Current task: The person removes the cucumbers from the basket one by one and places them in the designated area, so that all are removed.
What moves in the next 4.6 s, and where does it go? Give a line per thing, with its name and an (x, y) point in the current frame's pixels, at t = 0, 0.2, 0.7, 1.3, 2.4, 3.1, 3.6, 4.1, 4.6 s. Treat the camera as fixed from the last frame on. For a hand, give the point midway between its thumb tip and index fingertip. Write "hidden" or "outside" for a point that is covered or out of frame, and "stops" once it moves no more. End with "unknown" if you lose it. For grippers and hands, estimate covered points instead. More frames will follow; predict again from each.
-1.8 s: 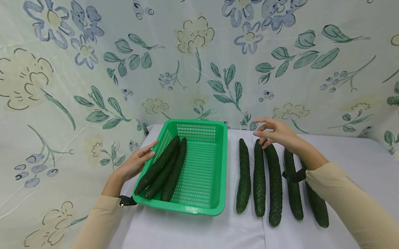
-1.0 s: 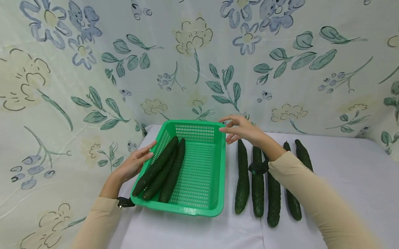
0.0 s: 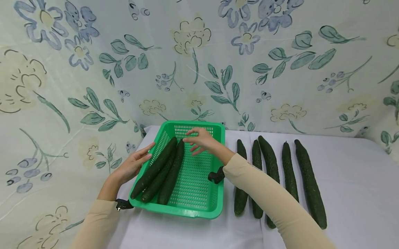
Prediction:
dark green cucumber: (173, 173) (173, 173) (173, 173) (173, 173) (173, 173) (173, 172) (176, 170) (181, 164) (192, 159)
right hand: (187, 137) (185, 139) (181, 147) (178, 155) (176, 157) (177, 154) (180, 150) (184, 144) (195, 138)

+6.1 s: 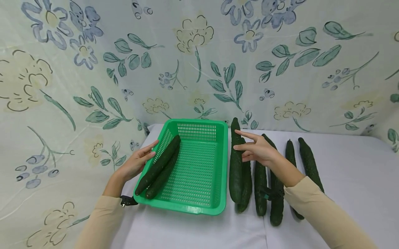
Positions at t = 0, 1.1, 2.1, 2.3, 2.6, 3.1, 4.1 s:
dark green cucumber: (236, 160) (265, 165) (308, 167) (318, 169) (328, 173) (334, 179) (334, 182)
right hand: (239, 138) (268, 143) (310, 146) (318, 147) (327, 150) (334, 156) (329, 161)

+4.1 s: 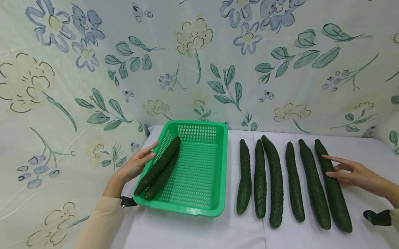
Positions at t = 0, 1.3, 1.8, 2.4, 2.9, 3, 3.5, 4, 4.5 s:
right hand: (329, 162) (334, 154) (310, 144) (274, 135) (255, 132) (251, 132) (230, 128) (206, 130) (185, 137)

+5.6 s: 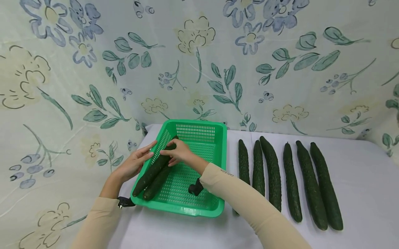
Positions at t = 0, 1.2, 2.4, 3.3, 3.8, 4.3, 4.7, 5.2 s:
long dark green cucumber: (156, 167) (157, 166) (158, 164) (167, 152) (179, 153) (197, 155) (213, 160) (231, 166)
right hand: (166, 149) (163, 151) (167, 145) (176, 130) (185, 128) (201, 127) (215, 131) (231, 137)

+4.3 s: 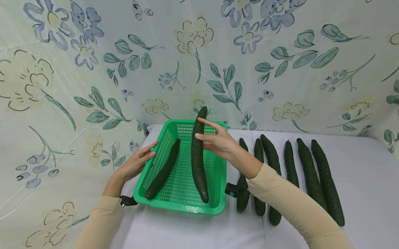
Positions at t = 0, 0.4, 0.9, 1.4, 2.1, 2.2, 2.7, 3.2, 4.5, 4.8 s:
long dark green cucumber: (197, 154) (213, 159) (231, 165) (242, 168) (257, 172) (259, 172) (275, 172) (297, 173) (342, 182) (346, 186)
right hand: (201, 127) (215, 130) (231, 135) (242, 139) (257, 142) (259, 142) (275, 142) (298, 144) (342, 151) (346, 155)

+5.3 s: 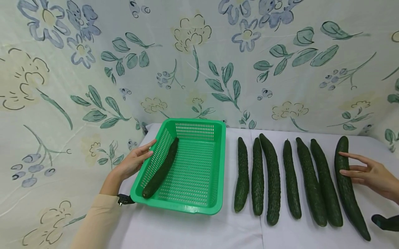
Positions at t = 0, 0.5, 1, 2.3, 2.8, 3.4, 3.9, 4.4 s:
long dark green cucumber: (345, 188) (345, 189) (346, 190) (356, 195) stops
right hand: (344, 159) (344, 160) (345, 161) (356, 166) (357, 152) (326, 138) (282, 126) (239, 120)

